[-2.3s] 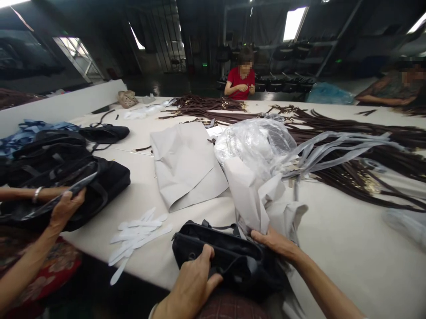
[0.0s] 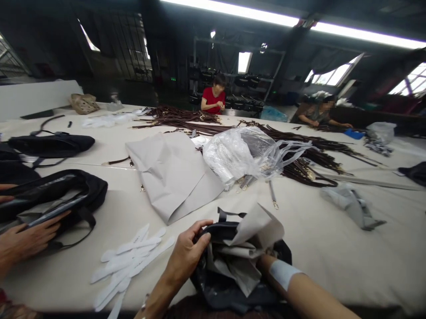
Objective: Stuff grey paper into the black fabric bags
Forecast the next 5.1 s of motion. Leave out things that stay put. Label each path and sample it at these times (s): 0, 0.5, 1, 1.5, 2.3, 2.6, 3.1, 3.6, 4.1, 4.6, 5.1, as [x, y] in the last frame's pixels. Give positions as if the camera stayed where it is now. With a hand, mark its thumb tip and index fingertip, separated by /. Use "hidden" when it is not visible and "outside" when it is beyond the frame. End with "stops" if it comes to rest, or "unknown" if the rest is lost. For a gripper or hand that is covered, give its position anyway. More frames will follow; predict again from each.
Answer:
black fabric bag: [236, 270] [231, 259] [232, 254] [244, 254] [263, 242] [257, 241] [271, 241] [288, 247] [349, 258] [418, 262] [396, 247]
crumpled grey paper: hidden [244, 246] [233, 263] [246, 254] [251, 245] [224, 247] hidden hidden hidden hidden hidden
left hand: [207, 230]/[209, 221] [243, 265]/[259, 251] unknown

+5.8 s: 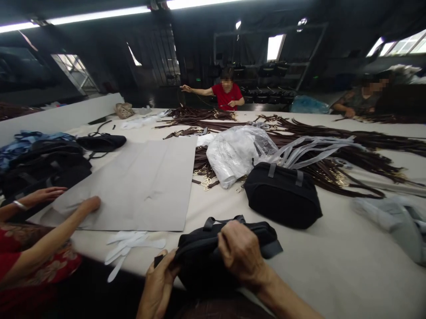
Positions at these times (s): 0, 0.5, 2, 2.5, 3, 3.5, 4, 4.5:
black fabric bag: [223, 253] [199, 225] outside outside stops
black fabric bag: [283, 194] [283, 194] [277, 195] [297, 229] [288, 197] [270, 226] [274, 220] [274, 240]
left hand: [172, 254]/[165, 259] [171, 225]/[169, 224] [272, 207]/[275, 202] [291, 241]/[289, 243] [243, 277]/[255, 266] [249, 221]/[240, 217] [249, 220]/[245, 220] [240, 248]/[241, 253]
right hand: [229, 233]/[230, 243] [232, 224]/[239, 196] outside [293, 223]/[282, 194] [293, 221]/[288, 223] [268, 245]/[265, 244] [268, 236]/[266, 240] [258, 235]/[253, 225]

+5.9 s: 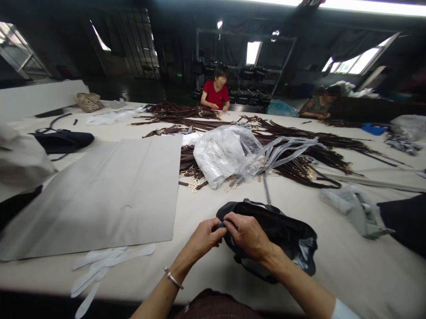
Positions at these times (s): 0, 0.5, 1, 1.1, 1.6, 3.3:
black fabric bag: [270, 239] [264, 230] [259, 221] [252, 214] [248, 215] [244, 239]

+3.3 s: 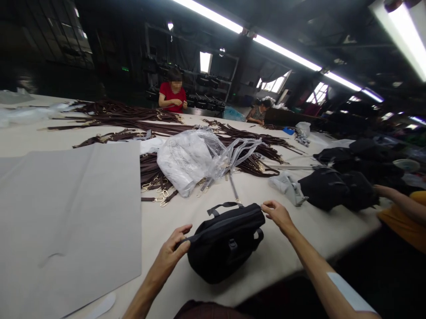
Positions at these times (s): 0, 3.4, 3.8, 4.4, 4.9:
black fabric bag: [225, 241] hidden hidden hidden [335, 220]
black fabric bag: hidden hidden [189, 206] [210, 226] [215, 221]
left hand: [192, 242]/[191, 249] [196, 245]/[195, 248] [158, 297]/[160, 300] [154, 219]/[154, 210] [186, 194]/[180, 181]
right hand: [261, 202]/[262, 200] [258, 179]/[258, 180] [209, 180]/[208, 180] [240, 213]/[240, 211] [252, 243]/[255, 247]

